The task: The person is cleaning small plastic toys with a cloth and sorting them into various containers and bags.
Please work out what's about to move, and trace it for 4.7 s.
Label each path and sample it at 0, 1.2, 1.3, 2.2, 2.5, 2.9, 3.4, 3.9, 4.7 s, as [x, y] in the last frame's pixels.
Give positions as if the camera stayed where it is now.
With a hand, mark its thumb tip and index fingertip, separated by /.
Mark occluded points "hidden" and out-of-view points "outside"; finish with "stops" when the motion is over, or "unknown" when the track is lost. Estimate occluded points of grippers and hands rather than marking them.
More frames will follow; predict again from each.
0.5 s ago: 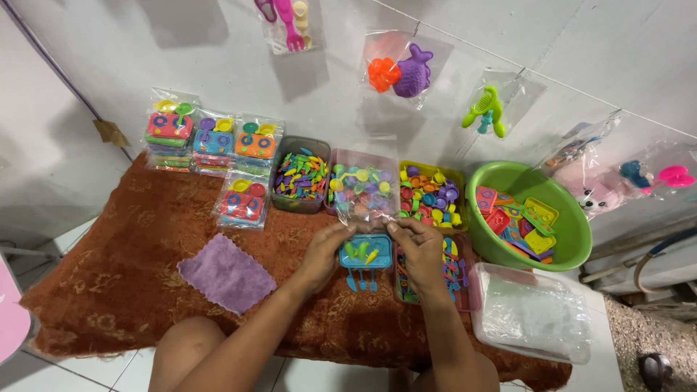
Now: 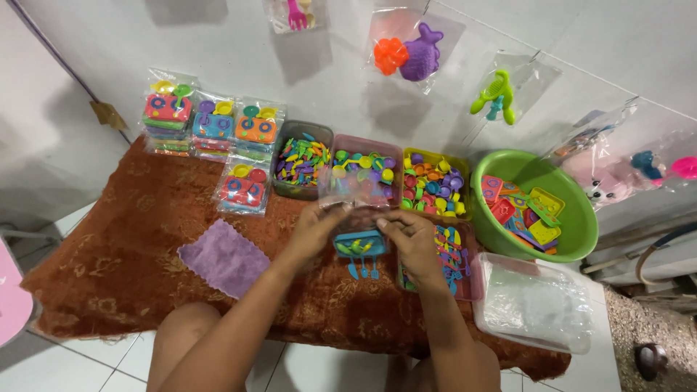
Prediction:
clear plastic bag: [358, 198] [330, 186] [332, 187] [345, 193] [358, 208] [373, 218] [369, 235] [375, 229] [385, 232]
bunch of blue toy utensils: [364, 269] [358, 264] [357, 264] [371, 241] [379, 223] [391, 221] [386, 225] [403, 206] [412, 208]
left hand: [352, 203]/[356, 199] [324, 191]/[328, 169] [325, 193]/[327, 169] [329, 196]/[331, 163] [345, 210]/[353, 188] [361, 223]/[367, 207] [366, 228]/[368, 222] [367, 232]/[367, 227] [375, 246]/[375, 241]
right hand: [377, 220]/[376, 216] [365, 253]/[363, 250] [364, 253]/[364, 249] [377, 232]/[376, 226] [395, 217]/[389, 210] [399, 209]/[400, 206] [395, 215]/[394, 210] [427, 203]/[422, 197] [428, 212]/[440, 190]

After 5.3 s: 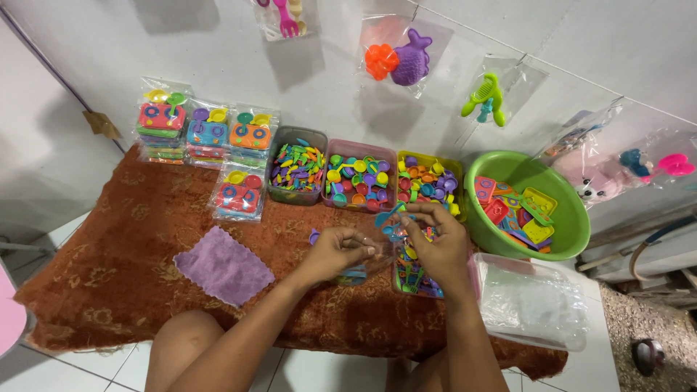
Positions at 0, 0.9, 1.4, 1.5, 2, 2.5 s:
clear plastic bag: [376, 240] [370, 244] [367, 241] [368, 232] [352, 221] [346, 221]
bunch of blue toy utensils: [392, 222] [382, 234] [374, 232] [370, 223] [351, 208] [345, 221]
left hand: [372, 253]/[373, 244] [373, 254]/[377, 238] [368, 244]/[368, 229] [363, 236]/[363, 221] [346, 219]/[347, 198] [327, 197]/[341, 194]
right hand: [403, 221]/[404, 208] [390, 223]/[391, 213] [386, 219]/[393, 184] [374, 231]/[398, 184] [354, 252]/[362, 247] [350, 256]/[342, 247]

